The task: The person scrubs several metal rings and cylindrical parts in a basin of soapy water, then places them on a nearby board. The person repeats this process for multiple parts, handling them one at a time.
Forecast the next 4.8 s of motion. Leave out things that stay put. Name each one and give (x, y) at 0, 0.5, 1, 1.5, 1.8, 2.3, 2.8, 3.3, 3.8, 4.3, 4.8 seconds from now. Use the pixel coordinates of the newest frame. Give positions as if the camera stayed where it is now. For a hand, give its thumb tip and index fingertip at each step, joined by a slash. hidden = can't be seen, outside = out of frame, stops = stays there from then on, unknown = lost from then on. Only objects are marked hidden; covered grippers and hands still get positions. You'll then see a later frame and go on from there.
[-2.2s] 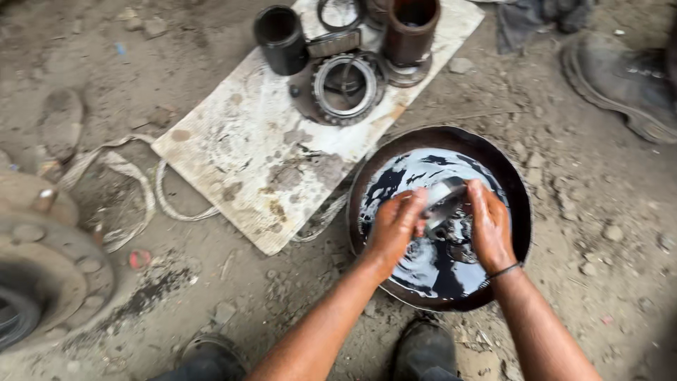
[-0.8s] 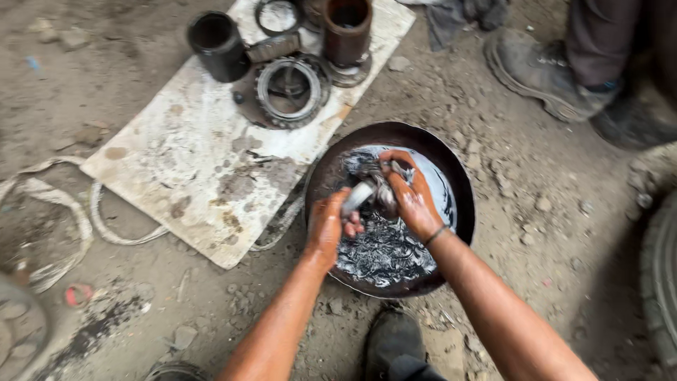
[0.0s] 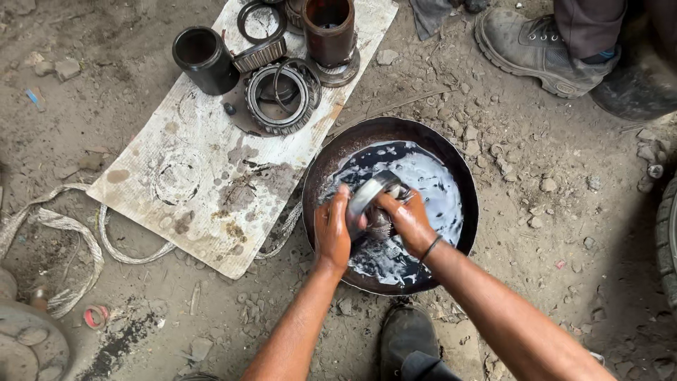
flat steel ring: (370, 199) (368, 196) (351, 184) (352, 197) (351, 195) (339, 198) (334, 204) stops
dirty grey rag: (382, 215) (375, 217) (411, 228) (430, 217) (424, 214) (417, 211) (410, 206) (398, 198) (410, 185) (414, 194) (406, 198)
left hand: (340, 189)/(362, 208) (344, 185)/(360, 202) (359, 186)/(355, 191) (347, 186)/(326, 180) (347, 186)/(321, 178) (329, 192)/(306, 174) (390, 187)/(397, 192) (398, 188)/(403, 178) (415, 171)/(406, 173) (402, 159)/(390, 135) (293, 151)/(282, 153)
right hand: (376, 195)/(374, 186) (364, 198)/(362, 198) (397, 206)/(394, 218) (422, 204)/(413, 193) (413, 199)/(404, 198) (408, 190)/(401, 197) (407, 171)/(405, 193) (409, 175)/(404, 164) (427, 155)/(390, 165) (412, 168)/(400, 171) (401, 182)/(400, 183)

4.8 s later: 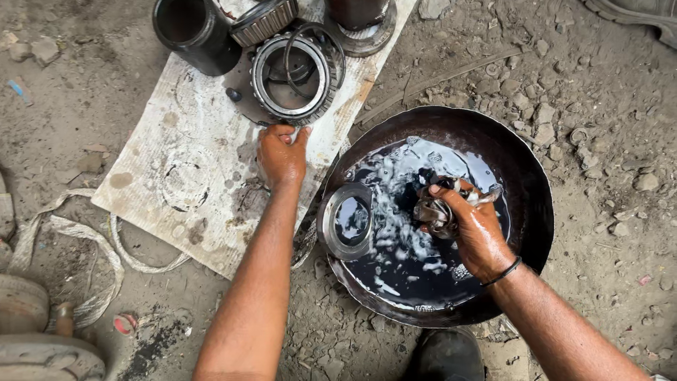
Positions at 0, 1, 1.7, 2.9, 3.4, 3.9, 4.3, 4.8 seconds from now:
dirty grey rag: (441, 211) (439, 212) (316, 209) (282, 194) (213, 108) (252, 231) (192, 160) (210, 235)
left hand: (305, 132)/(292, 135) (304, 299)/(304, 288) (329, 203)/(317, 186) (260, 182)/(272, 173) (215, 117)/(207, 97) (265, 238)/(247, 221) (168, 148)/(161, 142) (195, 259)/(183, 241)
right hand: (437, 192)/(436, 188) (441, 186)/(440, 190) (389, 229)/(350, 203) (414, 227)/(422, 193) (417, 229)/(423, 191) (415, 226)/(418, 190) stops

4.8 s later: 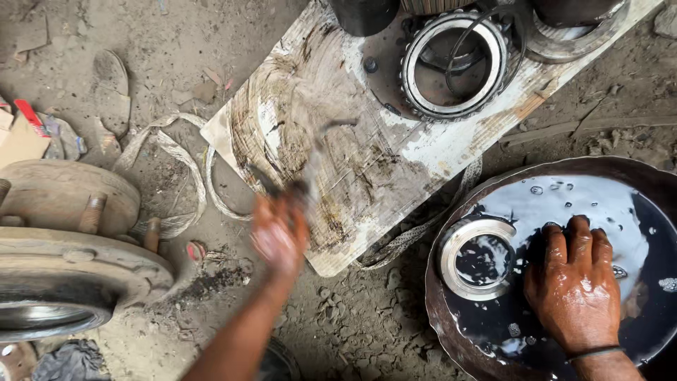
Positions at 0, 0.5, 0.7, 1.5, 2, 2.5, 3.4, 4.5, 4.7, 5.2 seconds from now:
dirty grey rag: (296, 190) (275, 139) (291, 116) (319, 44) (407, 138) (333, 111) (330, 217) (669, 369) outside (606, 253)
left hand: (278, 211)/(269, 188) (250, 111)/(233, 110) (283, 112)/(290, 115) (329, 47)/(323, 38) (415, 161)/(407, 133) (336, 113)/(322, 109) (332, 232)/(317, 215) outside outside/(676, 282) (566, 296)/(566, 272)
right hand: (531, 264)/(555, 225) (536, 262)/(558, 223) (531, 263)/(553, 222) (530, 264)/(556, 221) (533, 266)/(556, 222) (545, 270)/(564, 227) (552, 268)/(568, 234) outside outside (579, 277)/(612, 237)

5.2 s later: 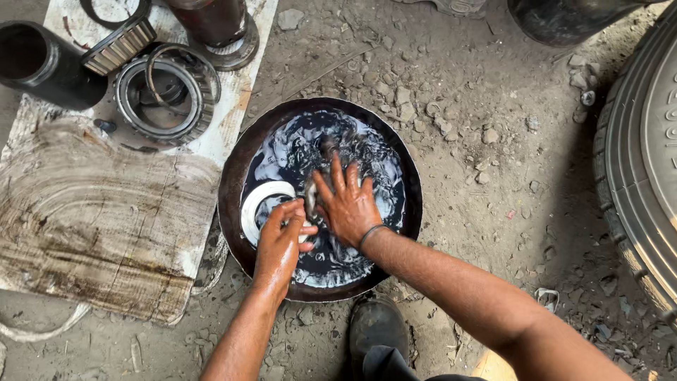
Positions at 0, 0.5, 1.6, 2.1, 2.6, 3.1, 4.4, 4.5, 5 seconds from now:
dirty grey rag: (326, 182) (337, 197) (344, 164) (333, 173) (324, 176) (317, 185) (329, 170) (324, 180) (321, 195)
left hand: (299, 210)/(304, 202) (304, 187)/(325, 189) (315, 227)/(314, 214) (300, 237)/(288, 219) (301, 219)/(289, 209) (263, 189)/(273, 199) (267, 190)/(279, 201) (266, 190)/(279, 200) (256, 197)/(277, 210)
right hand: (327, 205)/(321, 172) (346, 173)/(338, 180) (335, 202)/(322, 169) (340, 206)/(319, 179) (330, 200)/(316, 179) (300, 179)/(294, 161) (330, 200)/(317, 164) (329, 212)/(317, 181) (295, 240)/(248, 208)

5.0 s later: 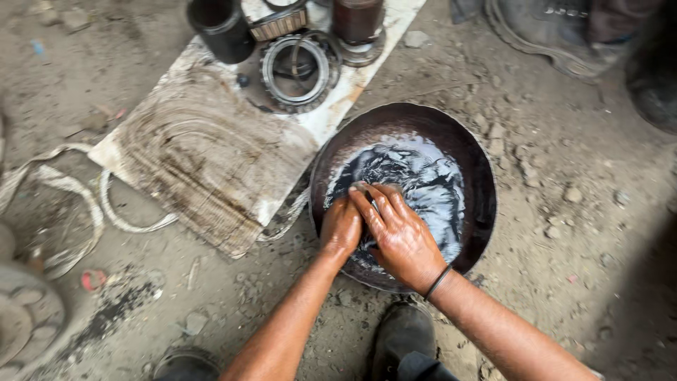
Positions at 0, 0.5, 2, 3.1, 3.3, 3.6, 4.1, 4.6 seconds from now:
flat steel ring: (369, 201) (404, 196) (202, 204) (202, 190) (215, 192) (217, 191) (248, 170) (304, 98)
dirty grey rag: (409, 206) (404, 219) (408, 195) (410, 190) (416, 186) (423, 194) (409, 186) (413, 183)
left hand: (356, 188)/(364, 206) (376, 187)/(394, 210) (155, 192)/(177, 204) (211, 184)/(207, 201) (227, 189)/(218, 202) (238, 192)/(223, 206) (240, 159)/(252, 164) (286, 89)/(294, 92)
right hand: (383, 233)/(361, 190) (404, 188)/(402, 174) (391, 227)/(397, 186) (410, 216)/(401, 184) (424, 197)/(411, 168) (424, 174)/(418, 175) (407, 185)/(421, 168) (404, 205)/(415, 168)

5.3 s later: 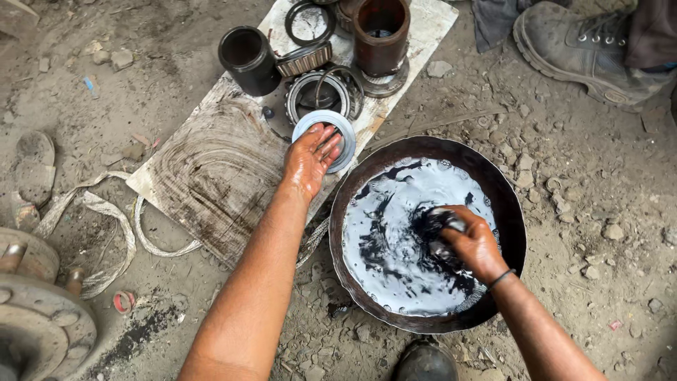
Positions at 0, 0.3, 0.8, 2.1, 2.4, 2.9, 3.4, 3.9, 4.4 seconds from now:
dirty grey rag: (444, 232) (454, 232) (426, 230) (436, 196) (455, 201) (567, 194) (313, 193) (288, 204) (244, 142)
left hand: (317, 130)/(323, 125) (365, 180)/(368, 175) (413, 194)/(448, 210) (451, 199)/(450, 185) (455, 214)/(452, 189) (560, 220)/(544, 171) (305, 185)/(322, 180) (284, 225)/(288, 197) (247, 157)/(244, 140)
right hand: (443, 233)/(438, 213) (469, 206)/(457, 204) (437, 212)/(431, 204) (438, 236)/(464, 181) (466, 229)/(470, 197) (467, 234)/(458, 226) (419, 247)/(427, 229) (411, 242)/(424, 224) (414, 250)/(427, 224)

